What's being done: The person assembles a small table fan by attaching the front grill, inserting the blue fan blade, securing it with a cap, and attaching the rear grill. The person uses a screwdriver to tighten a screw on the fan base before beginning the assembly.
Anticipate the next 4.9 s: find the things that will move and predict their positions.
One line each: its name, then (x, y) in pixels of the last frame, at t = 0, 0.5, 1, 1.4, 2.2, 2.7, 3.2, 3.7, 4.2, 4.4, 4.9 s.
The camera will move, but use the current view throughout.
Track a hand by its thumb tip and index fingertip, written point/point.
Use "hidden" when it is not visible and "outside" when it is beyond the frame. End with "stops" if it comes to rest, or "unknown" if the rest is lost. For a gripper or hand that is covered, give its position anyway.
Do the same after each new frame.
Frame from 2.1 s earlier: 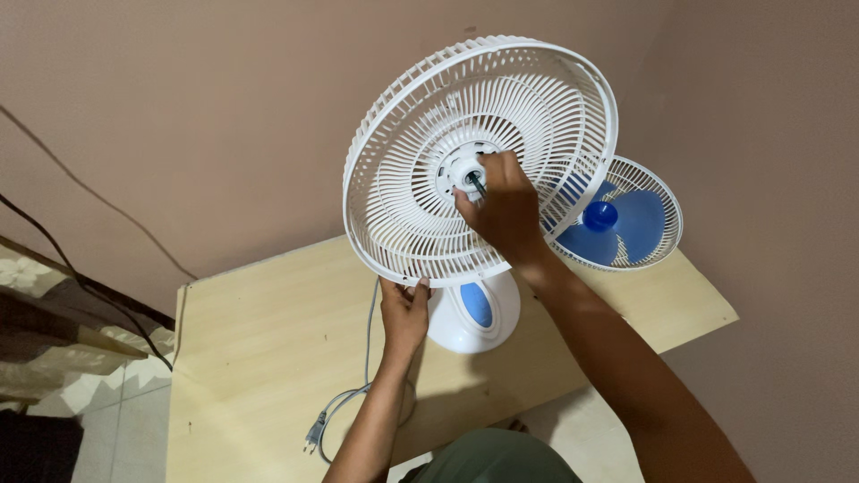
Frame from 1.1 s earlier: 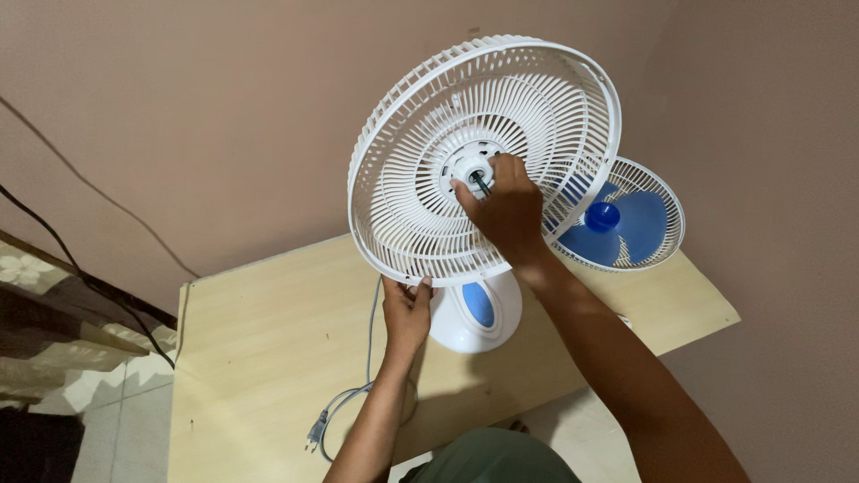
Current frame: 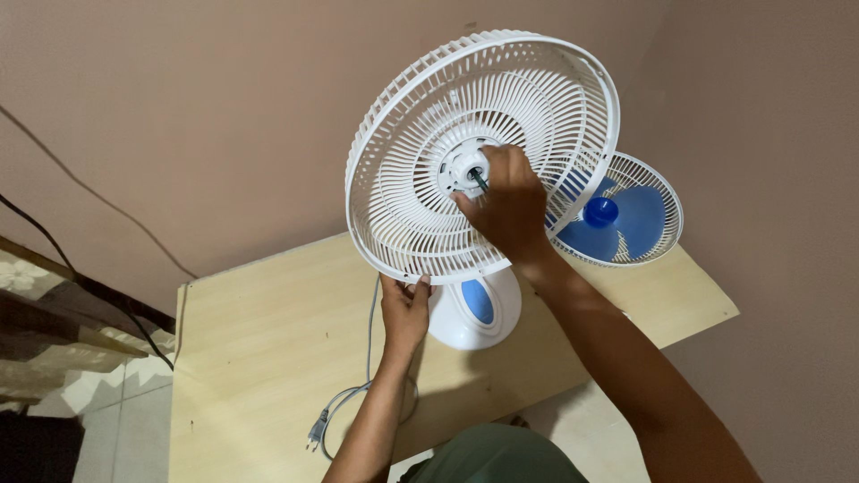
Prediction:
left hand: (424, 276)/(403, 254) (424, 277)/(402, 252) (424, 277)/(402, 254) (423, 279)/(399, 254) (423, 277)/(396, 251) (423, 276)/(401, 253) (423, 278)/(401, 254) (422, 278)/(399, 253) (419, 279)/(399, 252) (419, 277)/(399, 250) (445, 300)/(400, 281)
right hand: (458, 197)/(487, 154) (455, 183)/(491, 170) (463, 193)/(479, 151) (457, 178)/(490, 181) (456, 177)/(489, 165) (466, 191)/(470, 154) (454, 175)/(489, 169) (475, 189)/(472, 157) (465, 185)/(483, 161) (463, 182)/(484, 153) (479, 339)/(494, 318)

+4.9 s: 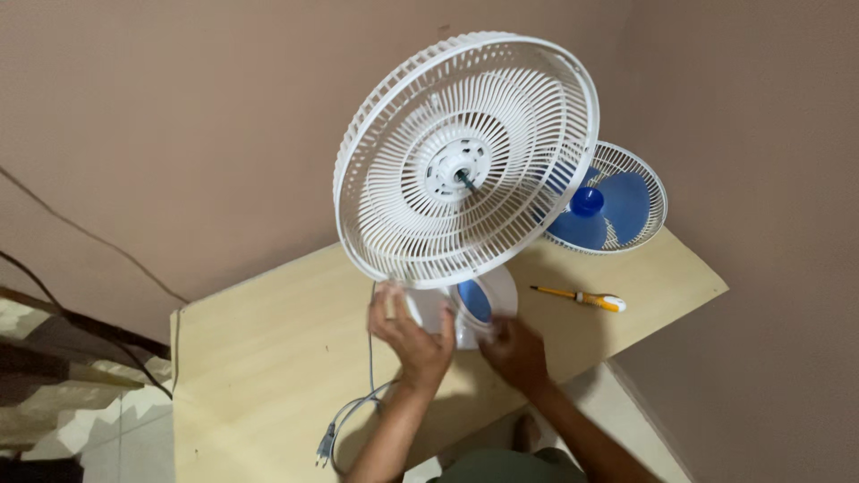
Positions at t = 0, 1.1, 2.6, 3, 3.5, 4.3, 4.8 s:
blue three-blade fan propeller: (587, 203) (593, 198) (627, 240) (538, 231) (545, 298) (558, 302) (548, 288)
left hand: (442, 301)/(395, 285) (468, 187)/(445, 170) (458, 233)/(441, 202) (477, 285)/(430, 266) (501, 319)/(498, 316) (518, 336)/(495, 294) (496, 305)/(502, 271)
right hand: (478, 338)/(491, 316) (586, 228)/(605, 230) (627, 284)/(635, 275) (546, 283)/(550, 276) (534, 286)/(536, 273) (530, 309)/(537, 278) (563, 350)/(581, 294)

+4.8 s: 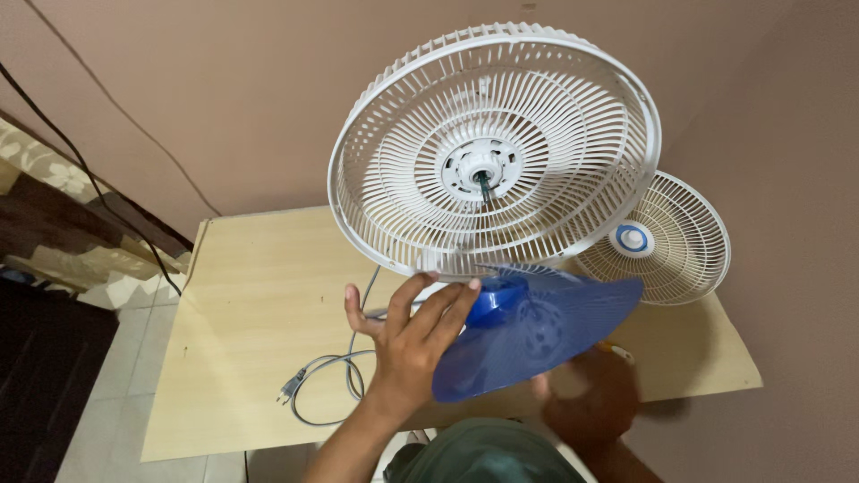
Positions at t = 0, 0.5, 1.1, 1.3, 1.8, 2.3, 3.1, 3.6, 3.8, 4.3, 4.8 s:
blue three-blade fan propeller: (505, 314) (495, 240) (490, 216) (490, 216) (488, 217) (485, 207) (486, 191) (462, 181) (469, 179) (468, 181) (477, 183)
white blade cap: (631, 237) (631, 237) (631, 237) (631, 237) (631, 237) (631, 237) (631, 237) (631, 237) (631, 237) (624, 231) (642, 224)
left hand: (461, 313)/(475, 279) (485, 254)/(464, 233) (481, 227)/(469, 211) (480, 230)/(461, 216) (478, 229)/(468, 207) (471, 221)/(440, 221) (476, 197)/(453, 176) (503, 224)/(489, 181) (498, 219)/(480, 182) (481, 215)/(458, 186) (492, 228)/(470, 193)
right hand: (520, 384)/(560, 332) (516, 266)/(544, 230) (509, 233)/(526, 210) (507, 233)/(524, 211) (509, 231)/(525, 210) (503, 219)/(523, 202) (496, 207)/(519, 187) (492, 357)/(495, 332) (572, 331)/(580, 311) (616, 238)/(622, 221) (633, 227)/(639, 222)

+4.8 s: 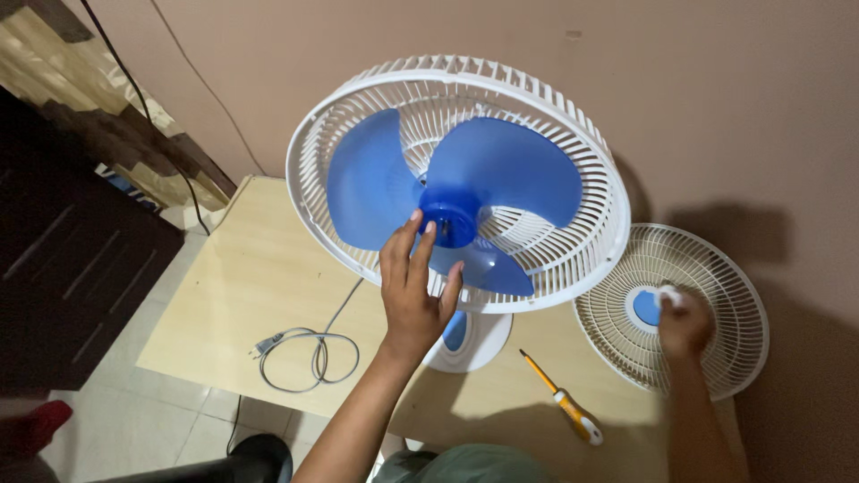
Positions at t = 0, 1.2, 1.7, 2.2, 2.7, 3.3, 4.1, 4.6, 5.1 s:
white blade cap: (668, 298) (423, 237) (431, 238) (426, 240) (432, 241) (424, 244) (452, 236) (433, 238) (419, 241)
left hand: (458, 263)/(430, 224) (453, 246)/(443, 209) (449, 242)/(445, 215) (450, 251)/(450, 215) (448, 256)/(451, 220) (452, 249)/(449, 218) (446, 248)/(449, 216) stops
right hand: (663, 297)/(672, 293) (448, 250)/(467, 239) (448, 247)/(476, 250) (446, 256)/(458, 236) (450, 257)/(458, 237) (440, 258)/(464, 234) (458, 245)/(489, 251) (440, 246)/(478, 235) (436, 255)/(449, 232)

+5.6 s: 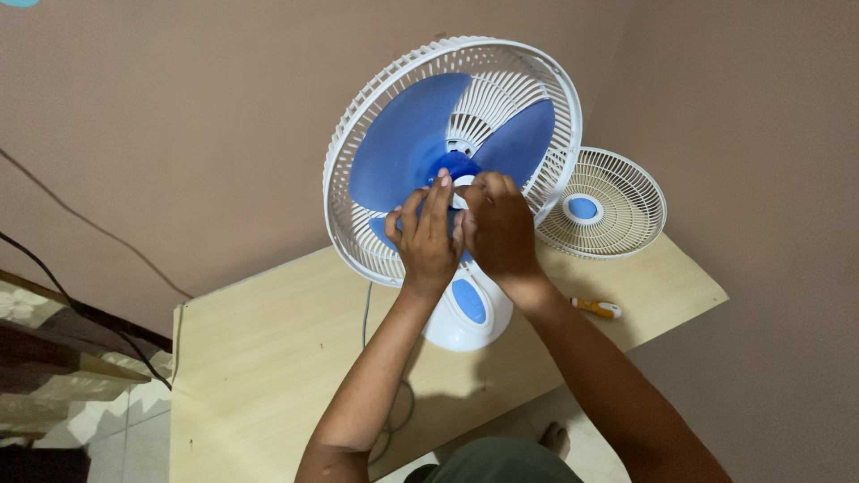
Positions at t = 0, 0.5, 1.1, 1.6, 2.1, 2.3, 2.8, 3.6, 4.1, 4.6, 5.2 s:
left hand: (460, 209)/(443, 180) (451, 215)/(439, 179) (454, 213)/(441, 179) (457, 211)/(442, 177) (458, 208)/(442, 176) (453, 212)/(439, 180) (468, 237)/(437, 204) (457, 230)/(443, 183) (462, 216)/(444, 172) stops
right hand: (463, 211)/(468, 185) (457, 202)/(479, 201) (460, 199)/(482, 201) (462, 195)/(484, 189) (464, 202)/(462, 186) (459, 197)/(482, 184) (470, 202)/(462, 186) (463, 204)/(479, 181) (465, 210)/(470, 185) stops

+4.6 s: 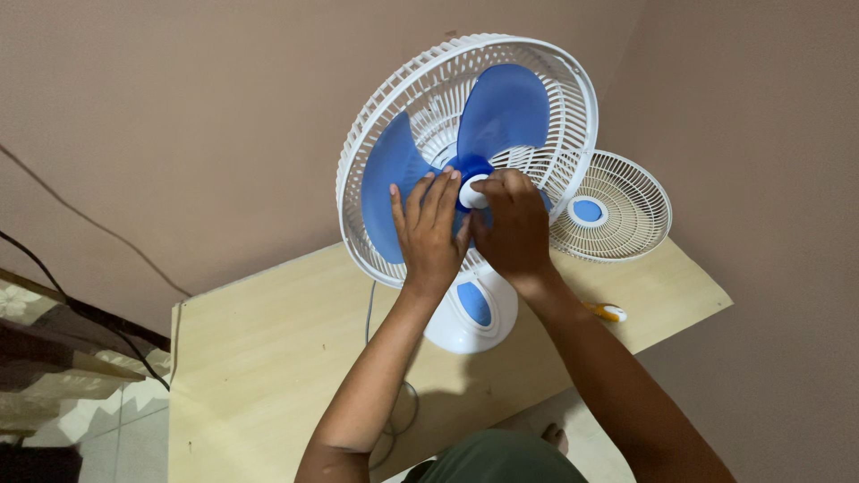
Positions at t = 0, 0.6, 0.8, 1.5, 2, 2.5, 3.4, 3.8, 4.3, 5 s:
left hand: (467, 219)/(456, 174) (467, 217)/(454, 173) (470, 214)/(455, 173) (467, 215)/(455, 172) (469, 217)/(456, 173) (468, 216)/(456, 174) (471, 214)/(456, 172) (468, 213)/(462, 168) (465, 211)/(471, 162) (469, 221)/(456, 179)
right hand: (473, 208)/(479, 186) (471, 213)/(479, 184) (476, 195)/(498, 198) (471, 196)/(495, 179) (466, 200)/(489, 199) (471, 192)/(494, 197) (472, 190)/(492, 212) (470, 202)/(494, 204) (469, 209)/(489, 184) (466, 200)/(488, 208)

